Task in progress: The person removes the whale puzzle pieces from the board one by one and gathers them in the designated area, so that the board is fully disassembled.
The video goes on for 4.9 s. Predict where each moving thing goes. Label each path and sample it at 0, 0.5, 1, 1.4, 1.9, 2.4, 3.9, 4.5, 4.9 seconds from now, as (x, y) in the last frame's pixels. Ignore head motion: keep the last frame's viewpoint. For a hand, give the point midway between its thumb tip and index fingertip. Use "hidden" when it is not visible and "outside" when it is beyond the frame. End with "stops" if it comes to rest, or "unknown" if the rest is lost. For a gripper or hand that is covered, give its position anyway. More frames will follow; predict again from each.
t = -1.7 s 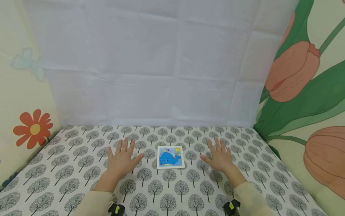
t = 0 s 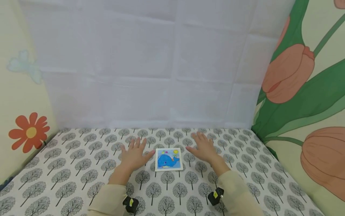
left hand: (140, 143) (147, 147) (154, 152) (156, 156) (161, 160) (162, 161) unknown
right hand: (178, 139) (171, 144) (166, 146) (166, 148) stops

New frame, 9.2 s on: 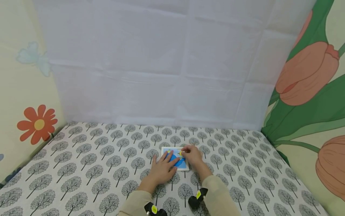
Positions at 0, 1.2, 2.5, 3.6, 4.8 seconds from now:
puzzle piece with yellow sun: (182, 151) (185, 150) (212, 146) (229, 150) (229, 151)
right hand: (171, 151) (174, 147) (201, 142) (219, 147) (220, 147)

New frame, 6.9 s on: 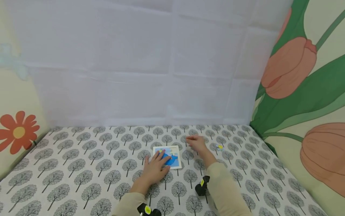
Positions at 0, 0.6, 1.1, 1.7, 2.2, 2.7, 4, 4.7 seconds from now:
pale blue puzzle piece with pink spot: (167, 151) (167, 151) (167, 151) (167, 151) (167, 150) (166, 150) (167, 147) (176, 142)
right hand: (175, 138) (163, 146) (161, 148) (161, 150) (160, 149) (160, 149) (160, 146) (169, 141)

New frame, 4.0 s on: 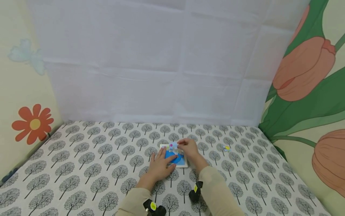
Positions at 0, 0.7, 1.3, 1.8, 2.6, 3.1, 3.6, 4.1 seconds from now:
pale blue puzzle piece with pink spot: (173, 145) (183, 141) (195, 142) (206, 139) (214, 143) (214, 145) stops
right hand: (167, 144) (176, 140) (188, 140) (199, 137) (207, 141) stops

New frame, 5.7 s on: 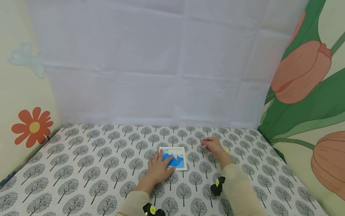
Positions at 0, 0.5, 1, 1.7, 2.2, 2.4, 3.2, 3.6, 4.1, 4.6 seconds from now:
left hand: (163, 160) (162, 161) (160, 161) (158, 167) stops
right hand: (189, 140) (177, 142) (166, 145) (159, 148) (159, 149) stops

